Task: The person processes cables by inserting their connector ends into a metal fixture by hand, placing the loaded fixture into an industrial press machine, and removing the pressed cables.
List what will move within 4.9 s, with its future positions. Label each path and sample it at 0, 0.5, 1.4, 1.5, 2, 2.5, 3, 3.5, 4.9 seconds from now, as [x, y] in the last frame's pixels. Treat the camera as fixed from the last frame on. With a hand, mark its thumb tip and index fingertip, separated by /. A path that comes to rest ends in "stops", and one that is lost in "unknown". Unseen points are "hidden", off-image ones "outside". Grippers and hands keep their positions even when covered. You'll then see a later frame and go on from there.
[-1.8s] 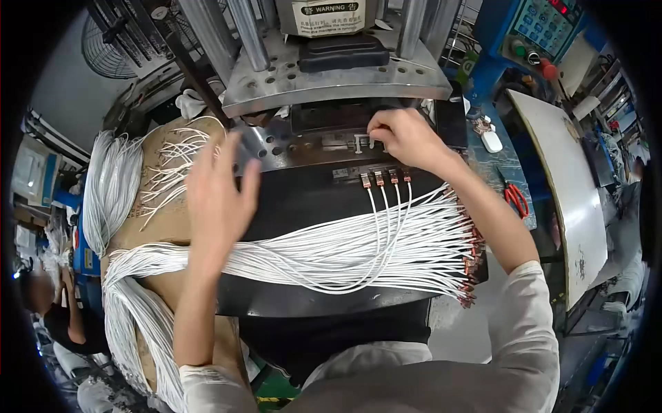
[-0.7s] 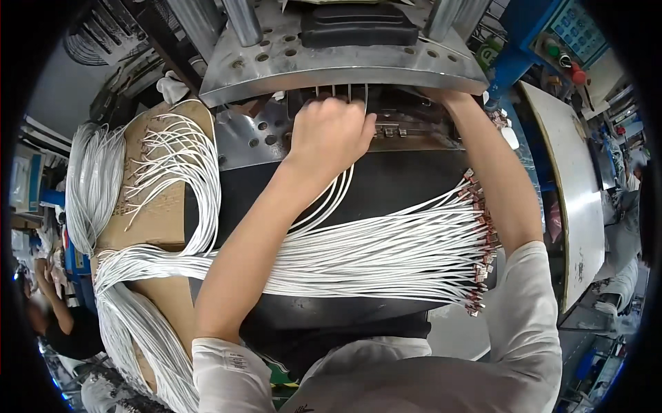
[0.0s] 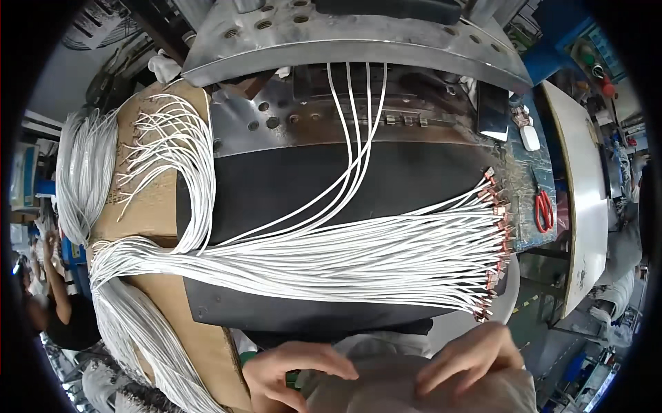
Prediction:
metal fixture bar: [401, 120] [401, 120] [401, 120] [401, 120] [401, 120] [401, 120] [401, 120] [401, 120] [404, 146]
bunch of four white cables: [352, 178] [352, 178] [281, 154] [251, 141] [258, 137] stops
bunch of four white cables: hidden hidden hidden hidden hidden [382, 182] [385, 196] [440, 217] [381, 268]
left hand: outside/[346, 374] [282, 309]/[289, 291] [296, 172]/[311, 150] [282, 168]/[290, 149] [347, 239]/[338, 222] [319, 197]/[311, 189] [348, 203]/[345, 201] [466, 231]/[451, 244] [415, 214]/[410, 207]
right hand: [450, 399]/[411, 391] [452, 297]/[429, 280] [420, 204]/[418, 181] [420, 202]/[419, 184] [456, 183]/[464, 186] [451, 210]/[455, 185] [449, 206]/[438, 179] [531, 173]/[507, 172] [430, 164]/[416, 173]

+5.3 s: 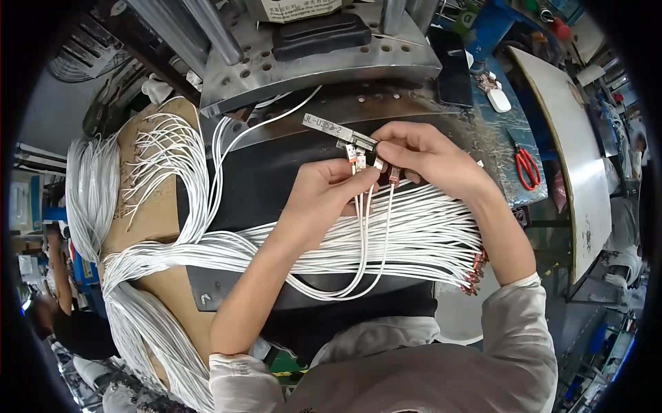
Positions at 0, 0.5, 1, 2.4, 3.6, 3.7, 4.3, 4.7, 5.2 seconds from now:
metal fixture bar: [350, 135] [371, 136] [366, 147] [377, 138] hidden hidden hidden hidden hidden
bunch of four white cables: [368, 243] [379, 240] [384, 232] [394, 221] [323, 165] stops
left hand: [375, 170]/[376, 176] [376, 189]/[377, 185] [376, 173]/[373, 172] [214, 138]/[196, 121] [348, 94]/[330, 100] [347, 90]/[329, 97] [350, 249]/[340, 203] [286, 314]/[300, 297] [282, 300]/[280, 286]
right hand: [377, 148]/[368, 152] [388, 162]/[381, 141] [388, 163]/[378, 145] [386, 101]/[382, 93] [374, 35]/[371, 21] [370, 40]/[368, 26] [419, 285]/[389, 247] [450, 274]/[425, 260] [442, 269]/[416, 254]

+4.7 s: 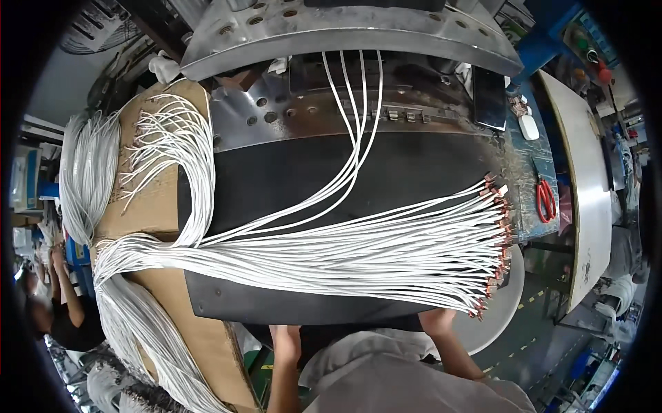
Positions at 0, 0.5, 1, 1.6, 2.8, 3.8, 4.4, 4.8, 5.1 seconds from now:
metal fixture bar: [401, 116] [401, 116] [401, 116] [401, 116] [401, 116] [390, 130] [387, 146] [396, 139] [393, 155]
bunch of four white cables: hidden hidden hidden [371, 194] [382, 165] [371, 263] [372, 260] [377, 259] [382, 259]
left hand: [285, 321]/[301, 303] [281, 304]/[279, 289] [377, 223]/[399, 190] [321, 236]/[312, 221] [310, 187]/[315, 193] [398, 213]/[397, 191] [406, 214]/[396, 196] [406, 209]/[394, 196] [402, 205]/[397, 196]
right hand: [454, 293]/[430, 275] [447, 287]/[421, 269] [408, 342]/[395, 337] [459, 162]/[457, 153] [488, 159]/[472, 166] [411, 151]/[417, 128] [407, 154]/[393, 163] [417, 157]/[404, 159] [410, 181]/[400, 166]

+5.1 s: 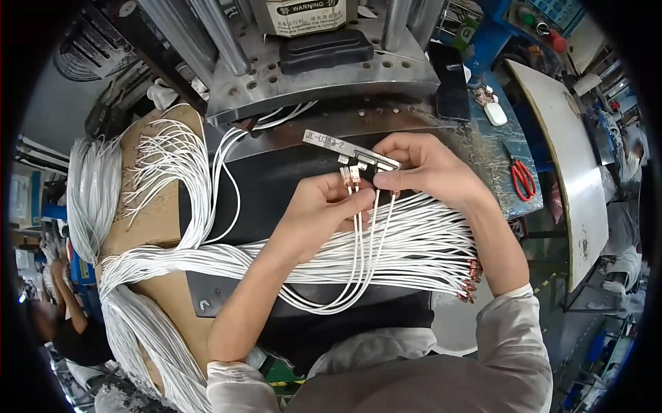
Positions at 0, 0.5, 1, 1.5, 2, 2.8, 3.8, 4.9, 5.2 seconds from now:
metal fixture bar: [359, 153] [360, 163] [367, 166] [376, 155] [376, 155] [376, 155] hidden hidden hidden
bunch of four white cables: [365, 250] [372, 253] [375, 250] [391, 231] [391, 231] [391, 231] [327, 180] [227, 147] [227, 147]
left hand: [374, 196]/[370, 190] [376, 200]/[377, 195] [376, 196]/[379, 196] [331, 122]/[331, 102] [329, 107]/[330, 86] [283, 236]/[264, 203] [348, 112]/[336, 111] [288, 390]/[333, 343] [279, 315]/[281, 297]
right hand: [378, 174]/[370, 163] [381, 188]/[374, 169] [383, 185]/[377, 164] [375, 94]/[368, 72] [372, 57]/[372, 49] [435, 167]/[429, 159] [376, 54]/[376, 40] [460, 372]/[418, 368] [449, 288]/[425, 277]

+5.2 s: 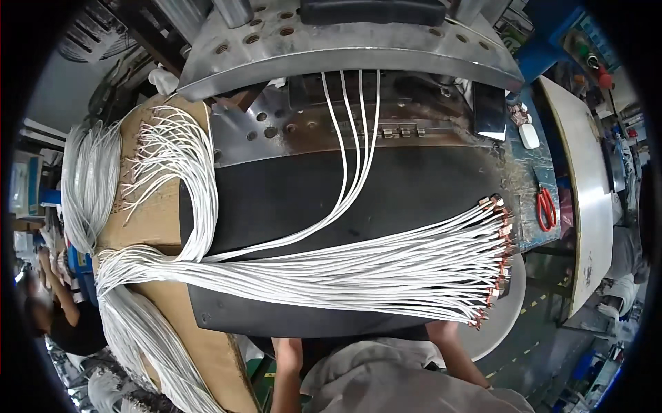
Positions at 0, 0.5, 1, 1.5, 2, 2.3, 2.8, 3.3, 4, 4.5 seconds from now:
metal fixture bar: [399, 130] [399, 130] [399, 130] [399, 130] [399, 130] [399, 130] [399, 130] [399, 130] [388, 147] [389, 152]
bunch of four white cables: hidden hidden hidden hidden [321, 204] [382, 227] [430, 223] [378, 279] [373, 266] [375, 267]
left hand: [283, 321]/[284, 301] [282, 314]/[279, 298] [374, 250]/[403, 226] [301, 294]/[293, 274] [243, 227]/[232, 214] [315, 237]/[313, 231] [452, 250]/[451, 253] [414, 222]/[418, 220] [406, 214]/[399, 201] [400, 206]/[399, 202]
right hand: [456, 303]/[433, 290] [448, 295]/[419, 281] [424, 320]/[413, 287] [408, 198]/[400, 184] [416, 273]/[400, 249] [483, 241]/[474, 220] [521, 171]/[500, 171] [410, 140]/[420, 104] [415, 165]/[402, 174] [416, 168]/[405, 172]

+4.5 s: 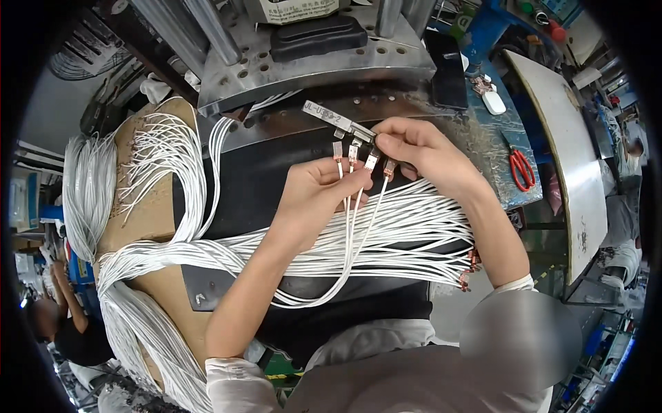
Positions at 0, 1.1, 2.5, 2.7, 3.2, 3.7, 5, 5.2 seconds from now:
metal fixture bar: [350, 126] [350, 148] [370, 140] [370, 140] [370, 140] [370, 140] hidden hidden
bunch of four white cables: [219, 132] [219, 132] [233, 125] [234, 122] [289, 168] [301, 179] [270, 150] [269, 151]
bunch of four white cables: [352, 235] [368, 240] [390, 218] stops
left hand: [366, 173]/[367, 171] [381, 186]/[377, 182] [317, 96]/[319, 73] [328, 88]/[325, 77] [357, 218]/[360, 214] [371, 206]/[373, 196] [348, 148]/[349, 132] [353, 154]/[349, 138]
right hand: [377, 137]/[369, 144] [376, 174]/[368, 155] [358, 46]/[357, 30] [363, 47]/[362, 32] [359, 112]/[358, 100] [381, 173]/[370, 168] [380, 145]/[376, 141] [384, 154]/[382, 145]

